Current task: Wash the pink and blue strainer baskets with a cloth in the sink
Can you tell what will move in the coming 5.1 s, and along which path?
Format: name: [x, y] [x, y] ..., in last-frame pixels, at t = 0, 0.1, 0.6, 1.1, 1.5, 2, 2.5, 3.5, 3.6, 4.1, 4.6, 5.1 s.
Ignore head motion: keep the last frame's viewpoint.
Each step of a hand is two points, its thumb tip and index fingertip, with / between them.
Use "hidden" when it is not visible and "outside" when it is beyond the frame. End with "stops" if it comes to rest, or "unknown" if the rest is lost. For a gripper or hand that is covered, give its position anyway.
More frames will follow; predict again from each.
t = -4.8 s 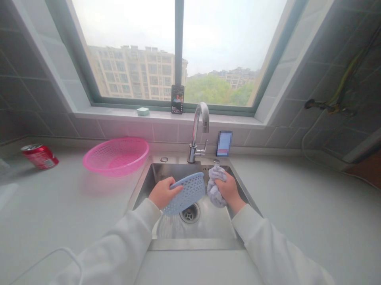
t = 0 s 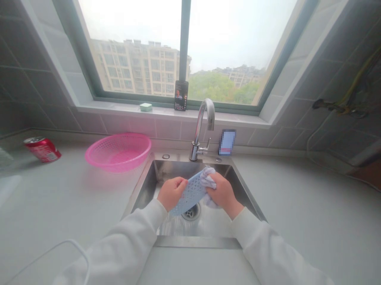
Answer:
pale lavender cloth: [209, 186] [201, 190] [198, 194] [216, 185] [216, 185] [216, 186] [215, 187] [216, 186] [215, 186] [215, 187] [215, 186] [211, 187]
left hand: [187, 181]/[188, 188] [188, 181]/[188, 189] [188, 183]/[188, 191] [183, 178]/[179, 187] [183, 175]/[178, 185] [186, 178]/[182, 186] [184, 181]/[182, 188] [181, 179]/[185, 186] [181, 179]/[184, 185] [179, 178]/[181, 185] [183, 179]/[183, 187] [186, 182]/[188, 188]
right hand: [207, 187]/[203, 186] [202, 193]/[199, 191] [201, 196]/[198, 196] [216, 180]/[212, 175] [216, 180]/[212, 176] [216, 180]/[211, 175] [214, 181]/[209, 178] [215, 180]/[210, 176] [215, 180]/[210, 176] [214, 180]/[210, 175] [214, 181]/[209, 177] [208, 188]/[203, 186]

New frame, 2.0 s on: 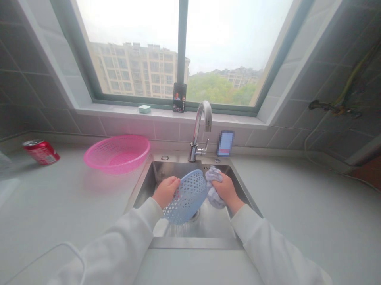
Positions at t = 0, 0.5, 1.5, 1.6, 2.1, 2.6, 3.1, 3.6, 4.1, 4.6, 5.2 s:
pale lavender cloth: [214, 187] [213, 188] [214, 187] [214, 187] [213, 187] [213, 187] [209, 188] [195, 196] [201, 190] [209, 187] [195, 194]
left hand: [184, 179]/[180, 187] [182, 182]/[180, 189] [179, 180]/[183, 187] [179, 180]/[183, 186] [177, 179]/[179, 186] [181, 180]/[181, 189] [184, 183]/[186, 189] stops
right hand: [213, 180]/[209, 176] [212, 182]/[207, 179] [213, 181]/[208, 177] [213, 181]/[208, 177] [212, 181]/[208, 176] [212, 182]/[207, 178] [206, 189]/[201, 187] [199, 197]/[197, 196] [200, 194]/[198, 194] [204, 189]/[201, 190] [198, 198]/[195, 197]

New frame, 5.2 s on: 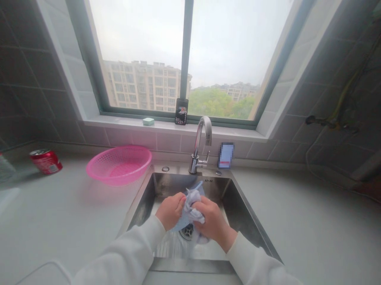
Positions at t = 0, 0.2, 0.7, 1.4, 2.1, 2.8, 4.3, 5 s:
blue strainer basket: [185, 214] [188, 208] [187, 211] [190, 205] [185, 217] [188, 210] [193, 204] [196, 197]
pale lavender cloth: [195, 209] [205, 203] [202, 206] [207, 202] [198, 209] [214, 200] [215, 198] [191, 217]
left hand: [185, 197]/[186, 206] [186, 197]/[189, 203] [186, 198]/[184, 205] [186, 198]/[186, 204] [184, 199]/[185, 206] [179, 213]/[182, 205] [177, 205]/[183, 204] [183, 209]/[187, 207]
right hand: [198, 213]/[195, 212] [204, 204]/[201, 203] [202, 209]/[199, 208] [206, 204]/[202, 202] [201, 213]/[198, 210] [214, 197]/[212, 197] [211, 196]/[209, 195] [197, 218]/[194, 217]

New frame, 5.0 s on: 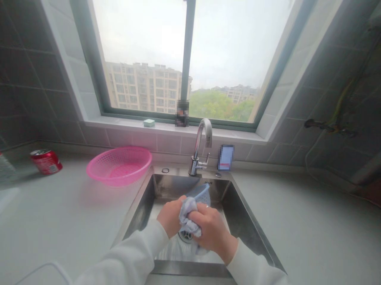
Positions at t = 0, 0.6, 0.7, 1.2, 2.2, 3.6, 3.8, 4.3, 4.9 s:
blue strainer basket: [196, 199] [190, 207] [192, 206] [188, 212] [191, 206] [189, 205] [187, 206] [187, 203] [189, 202]
pale lavender cloth: [190, 219] [200, 210] [211, 202] [217, 202] [216, 202] [213, 205] [207, 209] [217, 205] [216, 205]
left hand: [182, 211]/[186, 209] [178, 209]/[184, 209] [177, 209]/[181, 209] [186, 198]/[186, 200] [180, 194]/[175, 205] [179, 192]/[174, 202] [179, 192]/[174, 202] [173, 188]/[164, 201] [177, 190]/[166, 202]
right hand: [196, 220]/[193, 219] [201, 215]/[198, 213] [208, 204]/[205, 202] [216, 196]/[213, 191] [213, 199]/[209, 196] [209, 200]/[207, 201] [205, 207]/[203, 208] [215, 197]/[211, 194] [212, 201]/[212, 200]

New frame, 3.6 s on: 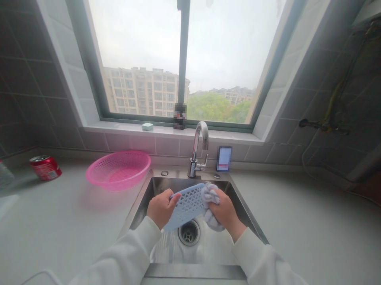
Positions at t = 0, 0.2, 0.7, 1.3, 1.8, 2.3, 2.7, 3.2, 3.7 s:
blue strainer basket: [188, 207] [186, 207] [185, 205] [188, 204] [187, 207] [182, 210] [178, 203] [174, 207] [154, 190]
pink strainer basket: [119, 169] [119, 169] [119, 169] [119, 169] [119, 169] [119, 169] [119, 169] [119, 169] [90, 137]
pale lavender cloth: [211, 206] [206, 210] [216, 206] [215, 206] [209, 210] [222, 221] [221, 221] [218, 224] [191, 211]
left hand: [178, 194]/[173, 204] [178, 194]/[173, 204] [171, 190]/[163, 203] [175, 192]/[166, 204] [179, 194]/[167, 206] [172, 204]/[160, 208] [145, 179]/[152, 178] [131, 180]/[129, 179] [111, 168]/[107, 168]
right hand: [208, 202]/[205, 202] [203, 208]/[201, 209] [213, 198]/[210, 195] [210, 202]/[210, 201] [206, 205]/[205, 205] [215, 211]/[207, 193] [214, 210]/[209, 199] [212, 212]/[206, 201] [189, 199]/[185, 188]

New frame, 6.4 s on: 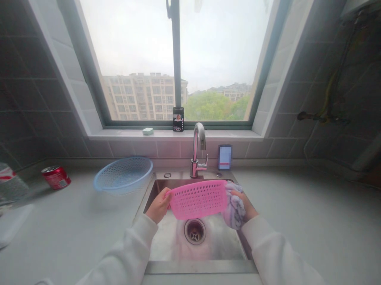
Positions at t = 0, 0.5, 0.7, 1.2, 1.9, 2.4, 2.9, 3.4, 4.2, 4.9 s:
pink strainer basket: [198, 199] [197, 217] [194, 213] [186, 207] [187, 208] [189, 207] [191, 209] [187, 209] [191, 209] [190, 211]
pale lavender cloth: hidden [229, 200] [208, 208] [201, 211] [214, 204] [215, 205] [204, 217] [203, 217] [221, 202] [219, 205]
left hand: [173, 192]/[173, 200] [193, 214]/[195, 213] [194, 214]/[196, 210] [185, 203]/[194, 214] [188, 208]/[197, 218] [193, 206]/[197, 210] [187, 201]/[189, 212] [187, 207]/[193, 217] [194, 211]/[201, 211] [194, 209]/[190, 217]

